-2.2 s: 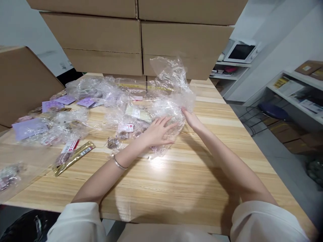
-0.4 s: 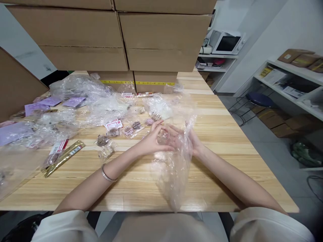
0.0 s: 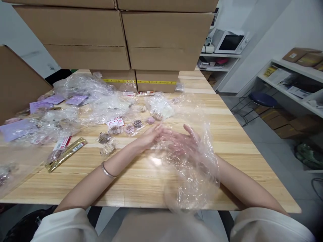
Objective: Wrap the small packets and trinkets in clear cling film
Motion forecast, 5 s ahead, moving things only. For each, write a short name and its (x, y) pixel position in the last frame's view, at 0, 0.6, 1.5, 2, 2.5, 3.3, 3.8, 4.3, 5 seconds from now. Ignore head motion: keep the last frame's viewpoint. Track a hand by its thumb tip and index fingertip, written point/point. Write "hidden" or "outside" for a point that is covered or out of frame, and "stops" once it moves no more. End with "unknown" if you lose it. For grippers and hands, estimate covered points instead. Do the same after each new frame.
clear cling film sheet: (189, 165) (175, 149) (187, 155) (185, 157) (185, 157) (187, 151) (185, 141) (183, 140) (188, 139)
small dark trinket packet: (137, 124) (137, 124) (135, 119) (133, 117) (158, 118) (190, 142) stops
left hand: (167, 129)/(170, 128) (135, 129)/(136, 134) (141, 126)/(141, 117) (134, 124)/(138, 122) (153, 134)/(161, 129) (184, 183)/(185, 169) (140, 154)/(147, 150) (146, 124)/(146, 129) (155, 144)/(159, 132)

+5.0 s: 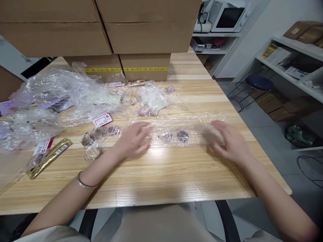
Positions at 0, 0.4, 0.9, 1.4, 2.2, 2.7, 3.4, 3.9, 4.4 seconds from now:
clear cling film sheet: (181, 132) (178, 130) (174, 126) (176, 125) (151, 125) (157, 123) (173, 125) (208, 90) hidden
small dark trinket packet: (183, 136) (183, 136) (181, 126) (182, 126) hidden hidden hidden hidden hidden
small purple trinket packet: (167, 137) (167, 137) (167, 127) hidden hidden hidden hidden hidden hidden
left hand: (146, 140)/(150, 126) (134, 137)/(141, 132) (134, 122)/(132, 123) (180, 144)/(181, 130) (140, 143)/(141, 143) (158, 132)/(152, 118) (176, 145)/(180, 131) (138, 128)/(141, 123) (138, 128)/(141, 124)
right hand: (211, 140)/(210, 124) (219, 137)/(211, 131) (211, 125)/(217, 123) (212, 121)/(224, 127) (171, 129)/(161, 121) (170, 134)/(162, 127) (180, 147)/(173, 125) (215, 96)/(212, 97) unknown

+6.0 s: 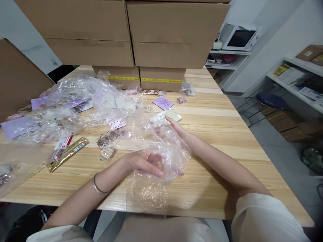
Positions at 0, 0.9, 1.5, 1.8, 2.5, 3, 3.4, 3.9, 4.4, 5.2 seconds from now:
clear cling film sheet: (159, 155) (187, 150) (191, 154) (191, 154) (191, 154) (182, 162) (180, 176) (185, 168) (184, 167) (181, 162)
small brown trinket packet: (165, 120) (165, 120) (163, 133) (162, 142) (172, 155) stops
small pink trinket packet: (182, 100) (182, 100) (182, 106) (182, 107) (187, 93) (179, 149) (176, 156) (183, 155) (185, 158) (186, 158)
left hand: (163, 178)/(174, 175) (142, 131)/(136, 138) (126, 170)/(130, 166) (167, 147)/(168, 137) (164, 169)/(164, 174) (136, 177)/(135, 180) (156, 175)/(156, 172) (183, 161)/(183, 151) (191, 167)/(189, 149) (158, 180)/(163, 174)
right hand: (163, 117)/(153, 128) (224, 135)/(225, 136) (179, 104)/(181, 100) (185, 109)/(186, 104) (187, 99)/(188, 92) (178, 154)/(174, 142) (172, 139)/(170, 130) (178, 122)/(185, 123) (194, 116)/(203, 101) (219, 177)/(208, 179)

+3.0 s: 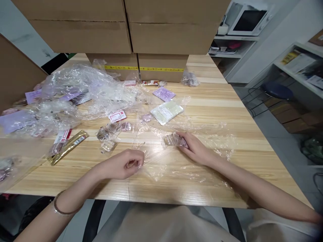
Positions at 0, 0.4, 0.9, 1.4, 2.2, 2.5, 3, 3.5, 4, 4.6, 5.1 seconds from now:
clear cling film sheet: (184, 153) (182, 167) (186, 160) (186, 159) (183, 154) (178, 147) (179, 149) (177, 143) (179, 143) (179, 139) (179, 140)
small brown trinket packet: (169, 141) (169, 141) (169, 141) (169, 141) (169, 141) (169, 141) (169, 141) (169, 141) (169, 141) (178, 141) (178, 141)
small pink trinket packet: (181, 141) (178, 147) (185, 147) (186, 149) (188, 150) (188, 150) (188, 150) (188, 150) (188, 150) (191, 142) (190, 141)
left hand: (138, 169)/(136, 172) (158, 166)/(158, 164) (184, 153)/(185, 142) (192, 158)/(191, 141) (159, 171)/(164, 166) (130, 157)/(136, 156) (145, 188)/(156, 153) (139, 136)/(134, 134) (149, 151)/(162, 144) (142, 132)/(140, 134) (144, 139)/(147, 137)
right hand: (179, 146)/(175, 134) (173, 130)/(171, 122) (179, 113)/(186, 114) (197, 106)/(206, 91) (222, 168)/(210, 169) (228, 156)/(221, 157) (219, 142)/(218, 145) (216, 138)/(225, 131) (208, 162)/(195, 148) (221, 140)/(224, 140) (218, 149)/(210, 146)

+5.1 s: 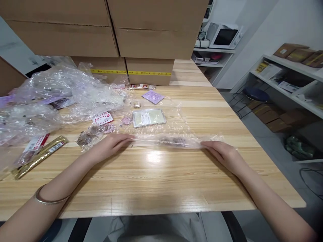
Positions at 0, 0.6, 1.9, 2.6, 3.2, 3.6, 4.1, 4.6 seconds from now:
clear cling film sheet: (169, 141) (171, 146) (169, 143) (186, 140) (185, 139) (170, 134) (172, 123) (173, 106)
small pink trinket packet: (179, 141) (181, 148) hidden hidden hidden hidden hidden hidden
left hand: (130, 141)/(135, 140) (140, 159)/(147, 148) (146, 144)/(153, 136) (174, 146)/(178, 141) (173, 142)/(174, 143) (172, 149)/(174, 147) (139, 140)/(146, 140) (148, 141)/(154, 138)
right hand: (208, 149)/(200, 146) (202, 156)/(194, 147) (186, 139)/(182, 124) (177, 150)/(166, 148) (196, 134)/(204, 131) (179, 155)/(169, 140) (178, 125)/(178, 120) unknown

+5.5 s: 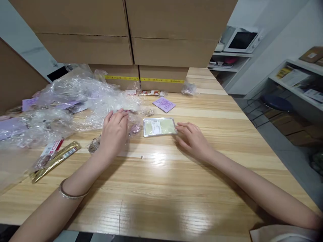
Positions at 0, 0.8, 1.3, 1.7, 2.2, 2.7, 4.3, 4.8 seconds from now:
clear cling film sheet: (116, 108) (138, 109) (152, 143) (161, 131) (174, 116) (201, 143) (202, 158) (205, 160)
pale green sachet: (147, 109) (147, 109) (147, 109) (147, 109) (147, 109) (147, 109) (150, 104) (165, 123)
left hand: (126, 122)/(132, 117) (131, 126)/(129, 123) (150, 142)/(156, 127) unknown

